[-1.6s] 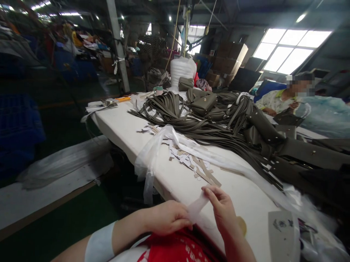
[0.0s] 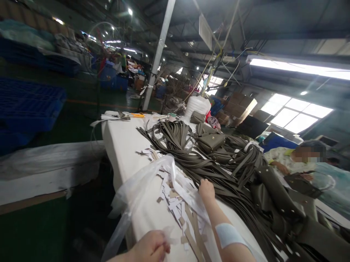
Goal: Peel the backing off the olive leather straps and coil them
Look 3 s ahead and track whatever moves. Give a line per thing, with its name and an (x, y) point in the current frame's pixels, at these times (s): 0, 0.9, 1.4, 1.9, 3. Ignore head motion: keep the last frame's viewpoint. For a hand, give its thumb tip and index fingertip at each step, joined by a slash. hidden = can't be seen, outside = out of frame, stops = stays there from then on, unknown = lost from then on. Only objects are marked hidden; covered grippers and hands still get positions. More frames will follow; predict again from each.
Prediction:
clear plastic sleeve: (171, 240) (164, 259) outside outside outside
doubled olive leather strap: hidden hidden hidden (308, 241) (235, 256)
left hand: (165, 247)/(168, 259) (165, 247)/(169, 257) (167, 249)/(170, 260) (173, 253)/outside outside
right hand: (203, 185)/(202, 184) (210, 195)/(209, 190) outside outside (252, 230)/(242, 228)

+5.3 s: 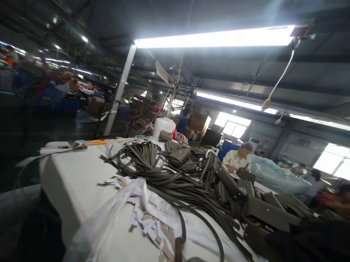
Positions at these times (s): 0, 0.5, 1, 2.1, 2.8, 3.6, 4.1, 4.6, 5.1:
doubled olive leather strap: hidden outside (181, 260) outside outside (166, 256) outside outside outside

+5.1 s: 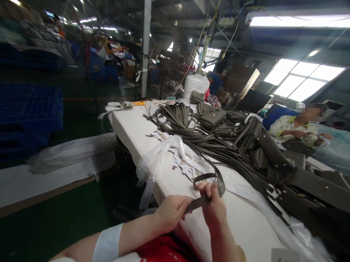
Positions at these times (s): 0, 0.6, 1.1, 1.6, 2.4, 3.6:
clear plastic sleeve: (180, 217) (172, 211) (177, 217) (188, 225) (190, 211) (201, 196)
doubled olive leather strap: (205, 198) (199, 197) (209, 207) (221, 218) (220, 201) (230, 179)
left hand: (191, 199)/(191, 215) (182, 196)/(177, 216) (193, 203)/(183, 216) (203, 208)/(193, 229) (203, 197)/(196, 216) (242, 161)/(241, 183)
right hand: (212, 183)/(207, 197) (222, 180)/(211, 191) (244, 187)/(241, 200) unknown

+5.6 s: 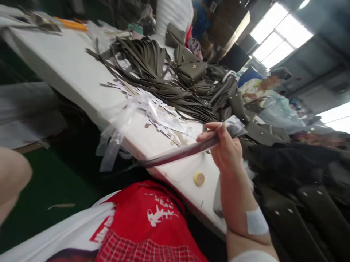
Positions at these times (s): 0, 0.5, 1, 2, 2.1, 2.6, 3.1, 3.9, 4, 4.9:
clear plastic sleeve: (178, 154) (180, 155) (181, 154) (182, 155) (180, 156) (187, 162) (185, 161) (192, 162) (193, 162) (217, 165)
doubled olive leather strap: (202, 144) (206, 145) (196, 147) (203, 146) (203, 145) (211, 152) (218, 149) (226, 145) (230, 144) (249, 151)
right hand: (225, 122)/(208, 125) (222, 130)/(203, 130) (209, 131)/(194, 123) (244, 113)/(229, 115) (241, 113)/(225, 111) (278, 112)/(268, 105) (301, 100)/(273, 99) (289, 104)/(238, 113) (278, 109)/(230, 120) outside/(312, 94)

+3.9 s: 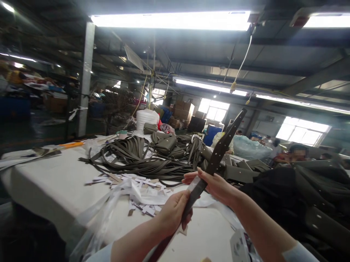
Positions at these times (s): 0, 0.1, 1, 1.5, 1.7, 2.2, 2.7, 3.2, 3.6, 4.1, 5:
clear plastic sleeve: (171, 234) (172, 235) (189, 229) (202, 238) (204, 236) (210, 231) (210, 235) (213, 238) (202, 231) (208, 221) (178, 221)
doubled olive leather strap: (189, 204) (191, 202) (201, 203) (205, 219) (205, 218) (209, 219) (210, 229) (207, 229) (199, 226) (200, 219) (177, 222)
left hand: (189, 189)/(197, 199) (191, 188)/(199, 200) (209, 177)/(215, 191) (224, 179)/(225, 192) (228, 177)/(227, 191) (239, 170)/(237, 185) (235, 187)/(232, 206) (248, 163)/(245, 178) (237, 164)/(236, 183) (238, 157)/(237, 176) (211, 164)/(209, 184)
right hand: (199, 168)/(186, 177) (196, 172)/(184, 184) (226, 150)/(211, 158) (231, 159)/(216, 166) (236, 158)/(222, 158) (264, 135)/(249, 145) (274, 132)/(257, 143) (258, 131)/(241, 142) (257, 133)/(245, 135) (249, 139)/(239, 146) (207, 176)/(185, 187)

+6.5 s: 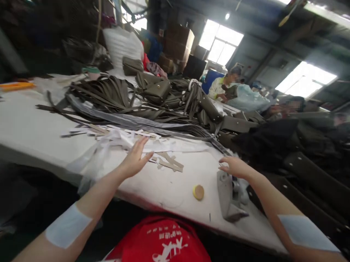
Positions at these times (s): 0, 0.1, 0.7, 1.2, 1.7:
left hand: (152, 152)/(149, 139) (164, 166)/(162, 152) (169, 179)/(167, 165) (167, 180)/(165, 168) (166, 180)/(165, 169)
right hand: (221, 167)/(219, 164) (226, 177)/(225, 175) (249, 209)/(249, 207) (229, 203)/(248, 202) (199, 197)/(201, 187)

